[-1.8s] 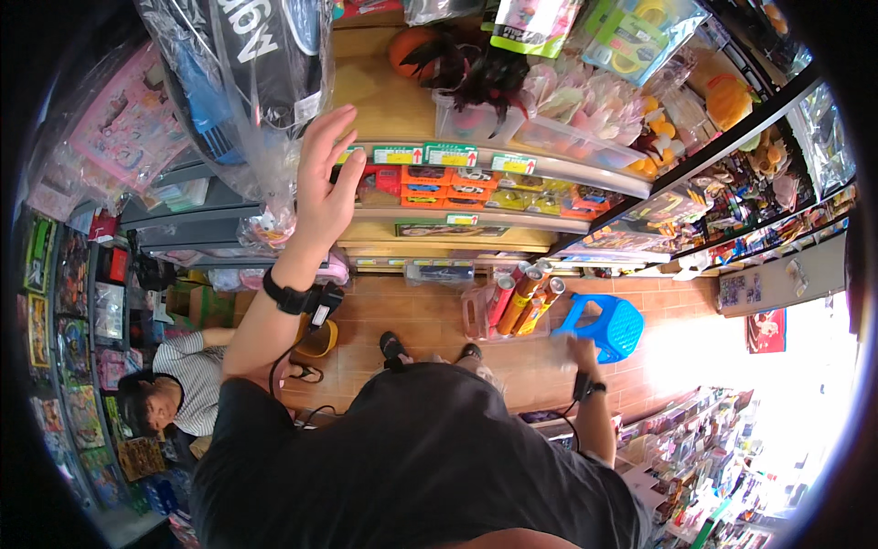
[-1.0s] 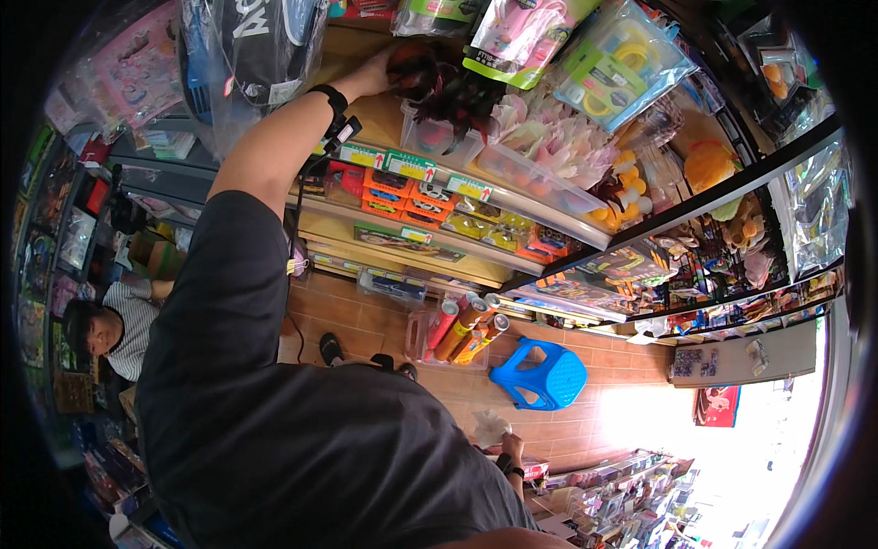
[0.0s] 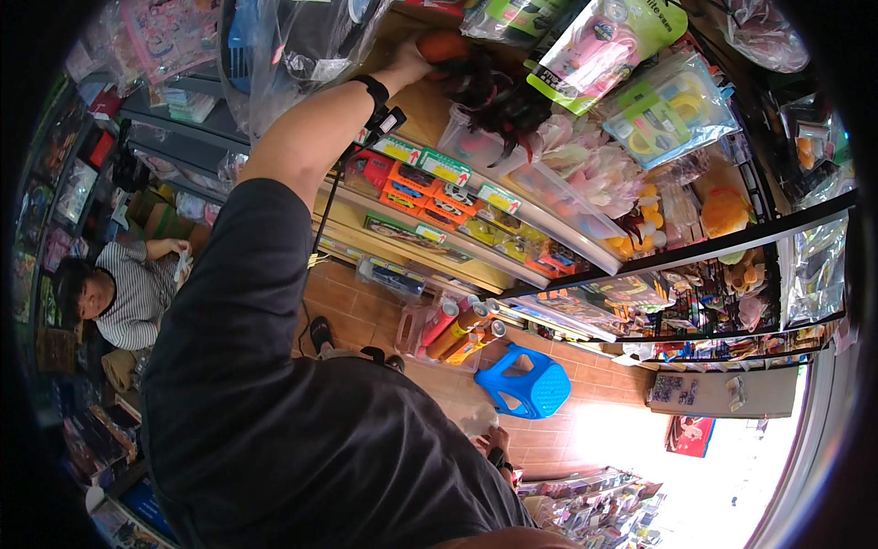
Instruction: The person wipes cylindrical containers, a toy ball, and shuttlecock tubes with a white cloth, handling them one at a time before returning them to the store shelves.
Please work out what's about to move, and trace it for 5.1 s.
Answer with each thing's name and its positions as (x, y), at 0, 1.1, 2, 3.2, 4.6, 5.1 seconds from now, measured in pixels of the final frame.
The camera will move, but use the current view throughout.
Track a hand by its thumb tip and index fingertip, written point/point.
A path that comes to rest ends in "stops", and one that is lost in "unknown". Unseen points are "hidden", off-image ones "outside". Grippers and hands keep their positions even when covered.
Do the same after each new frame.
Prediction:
orange toy ball: (442, 49) (376, 159) (380, 302) (427, 332) (385, 116) (434, 51)
white cloth: (480, 421) (491, 402) (478, 347) (444, 307) (433, 320) (450, 346)
left hand: (445, 62)/(438, 30) (340, 163)/(380, 144) (335, 269)/(417, 266) (435, 326)/(433, 287) (393, 129)/(374, 68) (445, 60)/(413, 18)
right hand: (488, 424)/(486, 420) (514, 381)/(504, 382) (496, 346)/(489, 343) (450, 318)/(443, 289) (454, 311)/(446, 313) (473, 339)/(464, 343)

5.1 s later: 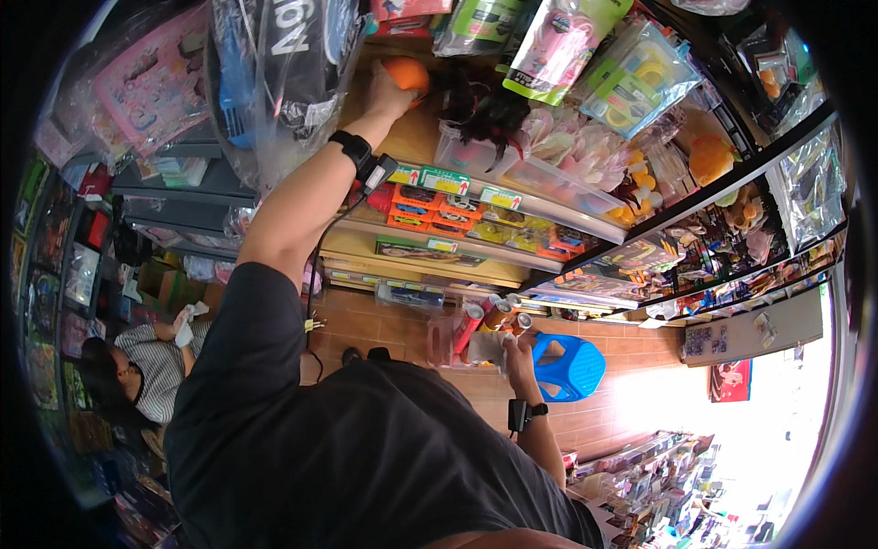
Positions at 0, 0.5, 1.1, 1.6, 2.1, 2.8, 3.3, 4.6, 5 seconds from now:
orange toy ball: (405, 81) (420, 66) (417, 78) stops
white cloth: (488, 349) (506, 360) (502, 357) (524, 374) (524, 370) (518, 314) (545, 326) (484, 339) (448, 333)
orange and brown shuttlecock tube: (487, 333) (487, 333) (487, 333) (487, 333) (487, 333) (501, 332) (522, 338) (385, 246) (361, 217)
left hand: (417, 87)/(376, 53) (421, 78)/(404, 57) (416, 88)/(414, 70) (476, 255)/(475, 264) (488, 326)/(486, 320) (466, 390)/(454, 382) (471, 365)/(466, 357) (383, 387)/(386, 344) (345, 330)/(352, 296)
right hand: (508, 337)/(501, 343) (523, 348)/(514, 349) (523, 341)/(514, 348) (531, 363)/(525, 364) (529, 346)/(526, 350) (514, 312)/(526, 297) (542, 318)/(549, 303) (472, 315)/(462, 305) (427, 313)/(423, 304)

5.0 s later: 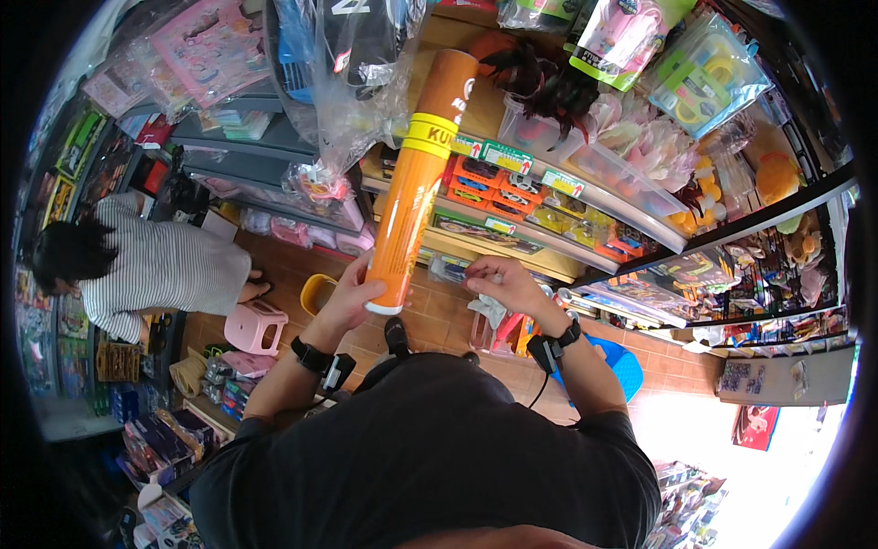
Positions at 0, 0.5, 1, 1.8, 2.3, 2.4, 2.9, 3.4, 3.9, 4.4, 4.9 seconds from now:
white cloth: (488, 306) (435, 262) (421, 194) (520, 294) hidden hidden hidden hidden (647, 362) (645, 323) (503, 323)
orange and brown shuttlecock tube: (420, 178) (422, 142) (396, 100) (399, 91) stops
orange and brown shuttlecock tube: (553, 325) (553, 325) (553, 325) (553, 325) (553, 325) (553, 325) (559, 319) (572, 336) (610, 345) (577, 308) (459, 183)
left hand: (383, 281)/(398, 251) (403, 176)/(421, 175) (373, 135)/(395, 139) (402, 153)/(418, 152) (497, 276)/(500, 272) (507, 288)/(508, 283) (501, 331)/(498, 326) (535, 323)/(534, 320) (562, 323)/(560, 316) (536, 369)/(535, 332) (478, 254)/(471, 237)
right hand: (471, 281)/(469, 273) (423, 234)/(443, 186) (405, 154)/(418, 112) (520, 278)/(525, 281) (562, 341)/(566, 349) (567, 333)/(575, 338) (570, 309)/(586, 306) (592, 333)/(601, 330) (652, 343)/(657, 338) (649, 308)/(651, 278) (488, 335)/(484, 299)

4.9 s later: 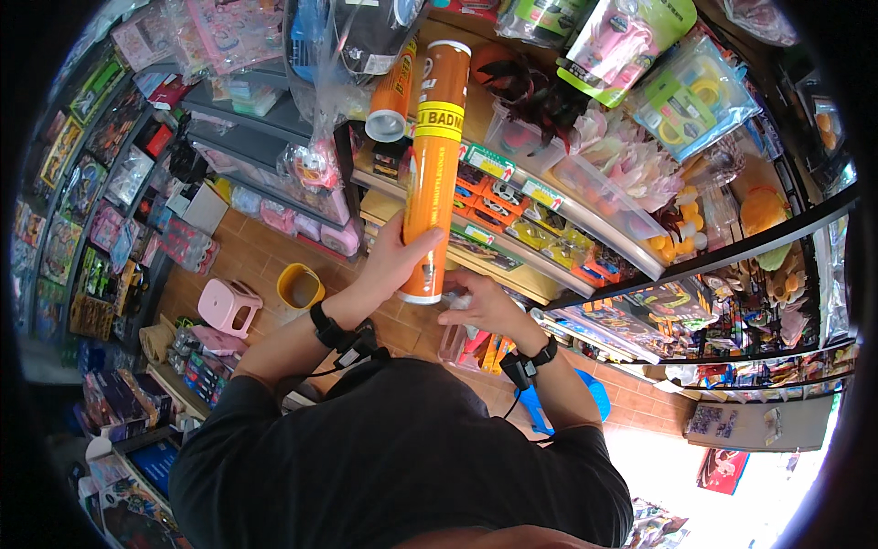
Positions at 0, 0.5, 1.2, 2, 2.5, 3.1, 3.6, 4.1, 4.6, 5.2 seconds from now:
white cloth: (458, 307) (429, 251) (407, 174) hidden hidden hidden hidden (597, 385) (626, 386) (501, 261)
orange and brown shuttlecock tube: (435, 167) (431, 134) (415, 91) stops
orange and brown shuttlecock tube: (519, 319) (519, 319) (519, 319) (519, 319) (519, 319) (521, 323) (535, 346) (574, 363) (549, 350) (443, 261)
left hand: (439, 228)/(436, 215) (421, 151)/(429, 155) (362, 138)/(374, 136) (429, 271)/(439, 256) (480, 313)/(480, 299) (472, 350)/(463, 343) (488, 345)/(482, 338) (503, 327)/(505, 322) (480, 352)/(497, 308) (432, 302)/(431, 260)
right hand: (441, 316)/(443, 282) (418, 215)/(422, 204) (398, 132)/(403, 141) (513, 362)/(516, 366) (534, 339)/(539, 344) (540, 309)/(547, 306) (561, 336)/(574, 331) (603, 367)/(614, 367) (607, 377)/(625, 344) (466, 272)/(494, 203)

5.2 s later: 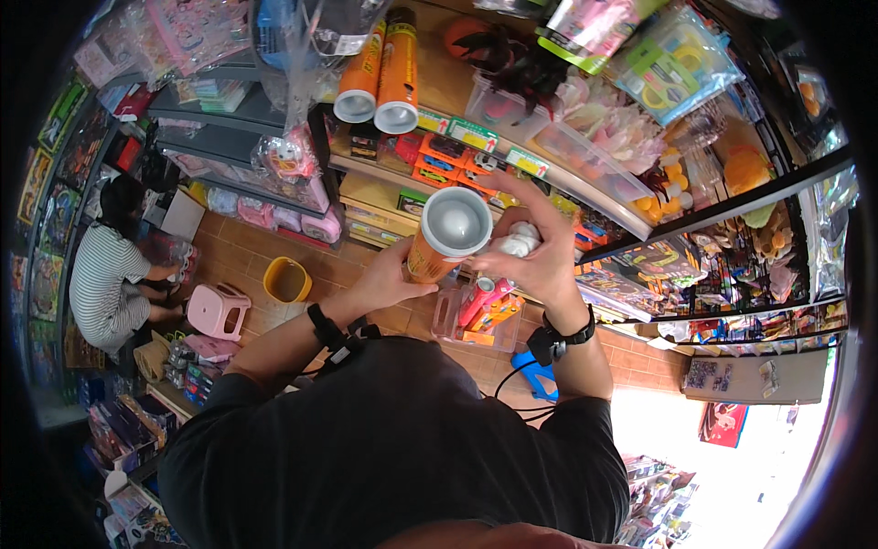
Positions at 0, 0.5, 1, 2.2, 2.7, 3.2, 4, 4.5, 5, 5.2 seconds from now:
white cloth: (514, 243) (466, 307) (435, 296) (426, 162) (456, 253) (492, 291) (516, 328) (450, 243) (425, 170) (425, 174)
orange and brown shuttlecock tube: (442, 243) (437, 177) (445, 150) (431, 70) (446, 122) (460, 160) (479, 174) (449, 106) (434, 78) (433, 79)
left hand: (438, 287)/(432, 244) (436, 237)/(440, 208) (440, 137)/(451, 136) (364, 109)/(378, 108) (403, 157)/(415, 152) (448, 222)/(458, 178) (447, 160)/(492, 117) (333, 176)/(341, 148) (308, 181)/(312, 166) (321, 185)/(328, 169)
right hand: (481, 257)/(502, 184) (457, 292)/(460, 264) (452, 267)/(449, 242) (463, 108)/(438, 119) (476, 222)/(460, 217) (498, 272)/(497, 248) (540, 286)/(513, 282) (484, 171)/(458, 184) (461, 103)/(433, 121) (470, 111)/(434, 127)

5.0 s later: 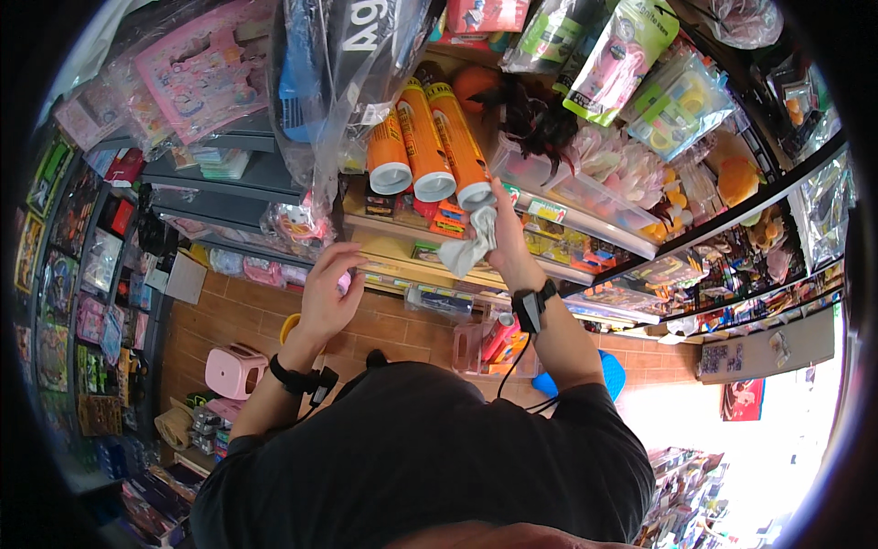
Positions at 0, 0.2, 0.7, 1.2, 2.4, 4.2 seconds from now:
white cloth: (469, 243) (469, 246) (534, 320) (539, 377) hidden (635, 364)
orange and brown shuttlecock tube: (457, 141) (456, 143) (477, 153) stops
red shuttlecock tube: (495, 339) (495, 339) (495, 339) (495, 339) (526, 344) (530, 321)
left hand: (360, 272)/(364, 256) (375, 273)/(380, 258) (461, 283)/(468, 273) (538, 319)/(542, 309) (560, 387)/(557, 377) (459, 334)/(458, 325)
right hand: (496, 174)/(469, 192) (504, 180)/(470, 197) (535, 313)/(531, 315) (539, 353)/(539, 351) (546, 341)/(548, 324) (640, 345)/(642, 314)

